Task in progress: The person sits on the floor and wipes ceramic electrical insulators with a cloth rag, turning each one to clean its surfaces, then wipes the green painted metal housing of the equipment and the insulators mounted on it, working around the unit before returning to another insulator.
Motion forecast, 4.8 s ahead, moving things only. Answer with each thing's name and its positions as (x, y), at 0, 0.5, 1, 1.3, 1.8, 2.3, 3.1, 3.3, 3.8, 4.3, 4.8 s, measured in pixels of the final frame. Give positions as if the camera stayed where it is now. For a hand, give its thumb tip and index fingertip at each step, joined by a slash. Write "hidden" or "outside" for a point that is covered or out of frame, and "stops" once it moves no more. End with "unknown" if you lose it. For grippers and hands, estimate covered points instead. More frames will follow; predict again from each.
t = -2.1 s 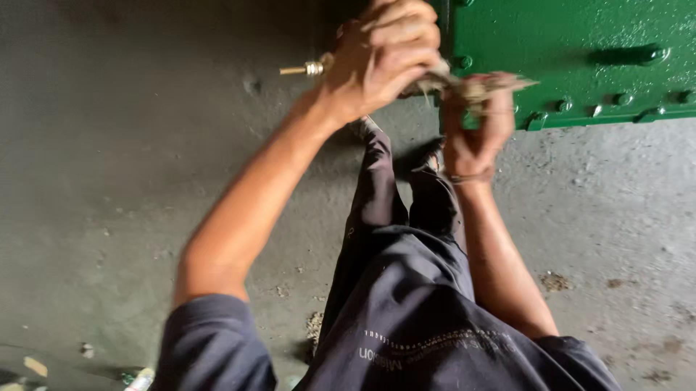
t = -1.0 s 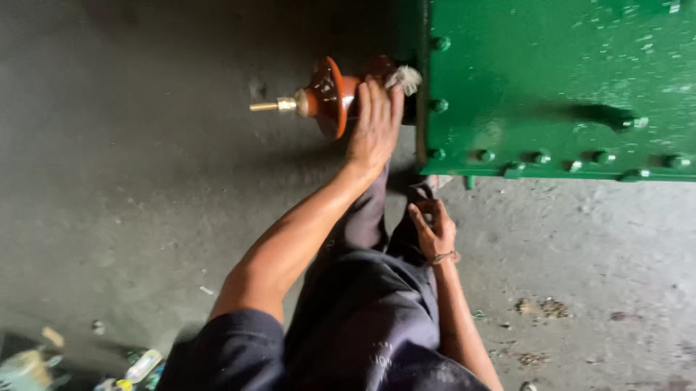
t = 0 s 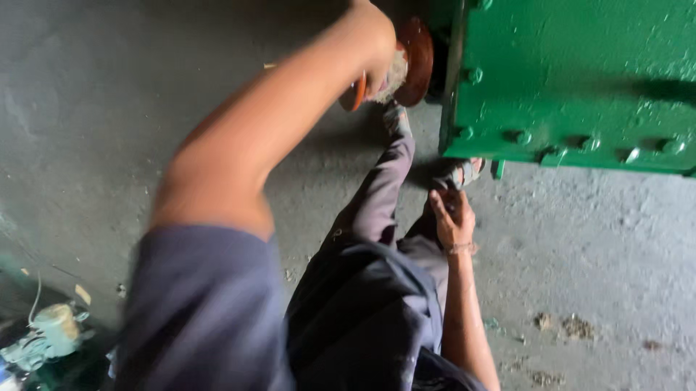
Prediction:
frayed gray and pink cloth rag: (394, 76) (413, 92) (440, 86) (423, 76) (418, 82) (413, 88) (364, 94) (368, 103) (362, 130) (384, 103) (367, 122)
left hand: (354, 102)/(354, 69) (400, 96)/(392, 66) (426, 93)/(418, 99) (410, 87)/(423, 122) (372, 81)/(400, 123) (390, 124)/(374, 88) (365, 70)/(361, 41) (357, 79)/(363, 49) (353, 100)/(356, 70) (346, 81)/(383, 76) (354, 121)/(356, 106)
right hand: (433, 194)/(444, 189) (407, 185)/(416, 185) (388, 169)/(394, 173) (384, 170)/(385, 171) (425, 195)/(409, 193) (414, 157)/(403, 143) (358, 85)/(354, 81) (351, 79)/(361, 65) (347, 116)/(354, 104) (361, 151)/(377, 150) (381, 149)/(385, 151)

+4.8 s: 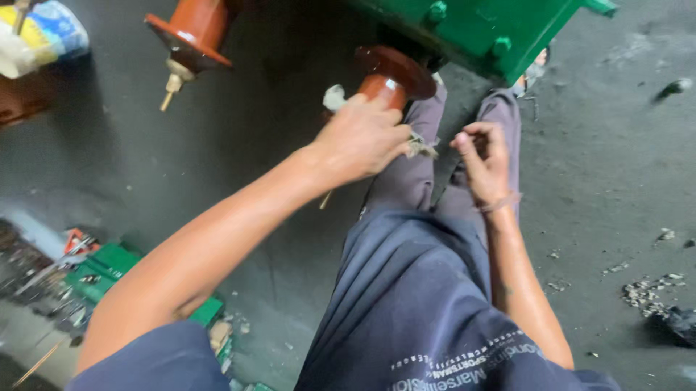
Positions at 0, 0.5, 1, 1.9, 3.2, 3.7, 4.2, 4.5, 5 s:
frayed gray and pink cloth rag: (413, 143) (446, 177) (532, 77) hidden (526, 51) (460, 47) (398, 44) (396, 39) (392, 31)
left hand: (404, 156)/(394, 144) (408, 138)/(412, 153) (487, 145)/(494, 139) (408, 71)/(412, 63) (483, 57)/(488, 46) outside/(393, 10) (445, 29)/(434, 21) (392, 107)/(391, 107) (409, 37)/(424, 30)
right hand: (457, 137)/(464, 133) (477, 139)/(477, 144) (494, 108)/(524, 99) outside (529, 22)/outside outside outside outside (683, 95)/outside

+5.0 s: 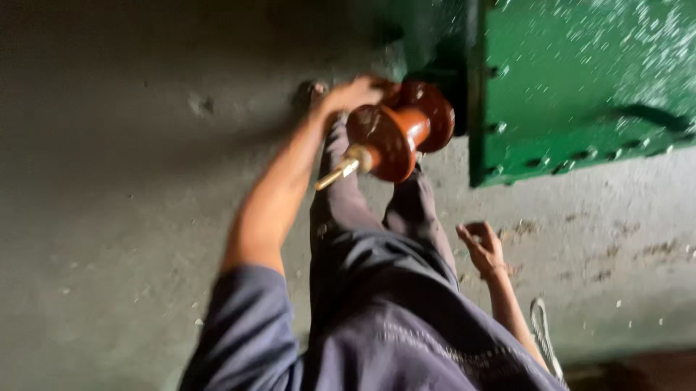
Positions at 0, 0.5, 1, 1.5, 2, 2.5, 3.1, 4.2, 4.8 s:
frayed gray and pink cloth rag: (404, 84) (410, 79) outside outside outside outside outside outside outside
left hand: (396, 92)/(397, 93) (417, 123)/(405, 123) (310, 43)/(316, 66) outside outside outside outside outside outside
right hand: (459, 227)/(464, 227) (434, 185)/(442, 184) (447, 115)/(450, 126) outside outside outside outside outside outside

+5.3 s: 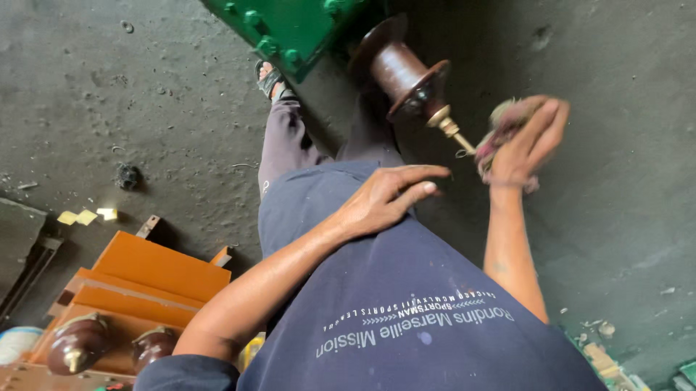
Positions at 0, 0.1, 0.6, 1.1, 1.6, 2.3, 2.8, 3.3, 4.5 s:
frayed gray and pink cloth rag: (500, 128) (461, 99) (467, 88) (428, 45) (420, 99) (425, 103) (423, 78) (388, 78) hidden
left hand: (424, 185)/(435, 170) (391, 178)/(396, 168) (332, 153)/(337, 151) (402, 89)/(398, 53) (399, 102)/(397, 81) (387, 125)/(392, 94) (382, 122)/(410, 96) (368, 84)/(408, 58) (338, 132)/(342, 132)
right hand: (533, 101)/(513, 109) (487, 90)/(487, 94) (449, 70)/(469, 73) (422, 83)/(419, 71) (435, 92)/(462, 69) (430, 100)/(463, 71) (480, 55)/(499, 57) (433, 42)/(431, 50) (427, 29)/(429, 42)

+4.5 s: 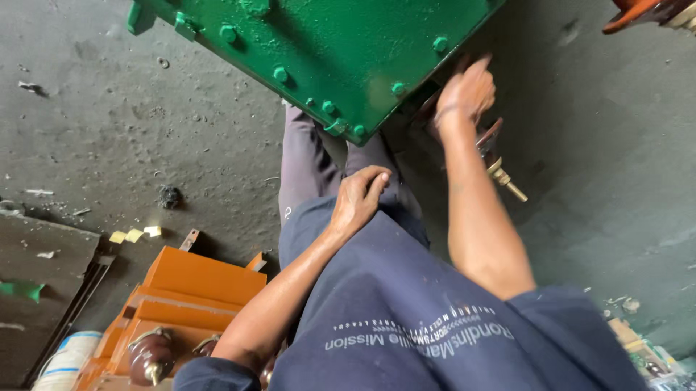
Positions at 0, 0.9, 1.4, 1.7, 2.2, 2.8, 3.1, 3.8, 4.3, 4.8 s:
frayed gray and pink cloth rag: hidden (456, 125) (505, 85) (495, 73) (467, 94) (438, 116) (425, 126) (445, 48) (447, 76) (475, 77)
left hand: (384, 175)/(386, 173) (437, 122)/(444, 110) (450, 76)/(456, 59) (414, 94)/(419, 83) (403, 94)/(399, 91) (421, 94)/(419, 81) (406, 106)/(400, 105) (503, 70)/(507, 43) (441, 86)/(448, 99) (468, 68)/(472, 70)
right hand: (463, 63)/(465, 73) (442, 73)/(479, 57) (468, 46)/(478, 73) (501, 42)/(500, 51) (475, 53)/(474, 76) (489, 47)/(486, 70) (502, 42)/(500, 68) (529, 29)/(524, 34) (504, 37)/(500, 57) (505, 47)/(504, 66)

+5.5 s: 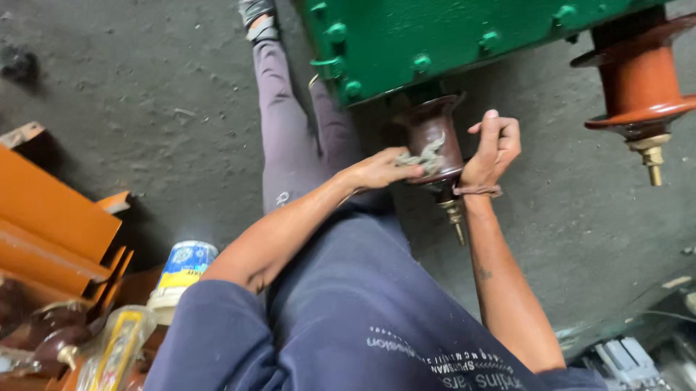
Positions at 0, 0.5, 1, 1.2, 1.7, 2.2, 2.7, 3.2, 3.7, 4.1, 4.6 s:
frayed gray and pink cloth rag: (426, 159) (431, 170) (406, 168) (397, 168) (421, 164) (353, 122) (252, 59) hidden hidden outside outside
left hand: (426, 169)/(423, 168) (410, 166)/(441, 154) (431, 163)/(451, 160) (359, 186)/(372, 178) (403, 172)/(422, 153) (419, 127)/(435, 127) (215, 76)/(246, 59) unknown
right hand: (497, 112)/(486, 128) (478, 114)/(472, 127) (491, 117)/(488, 122) (494, 118)/(492, 126) (492, 113)/(489, 122) (484, 95)/(482, 98) (308, 30)/(317, 8) outside unknown

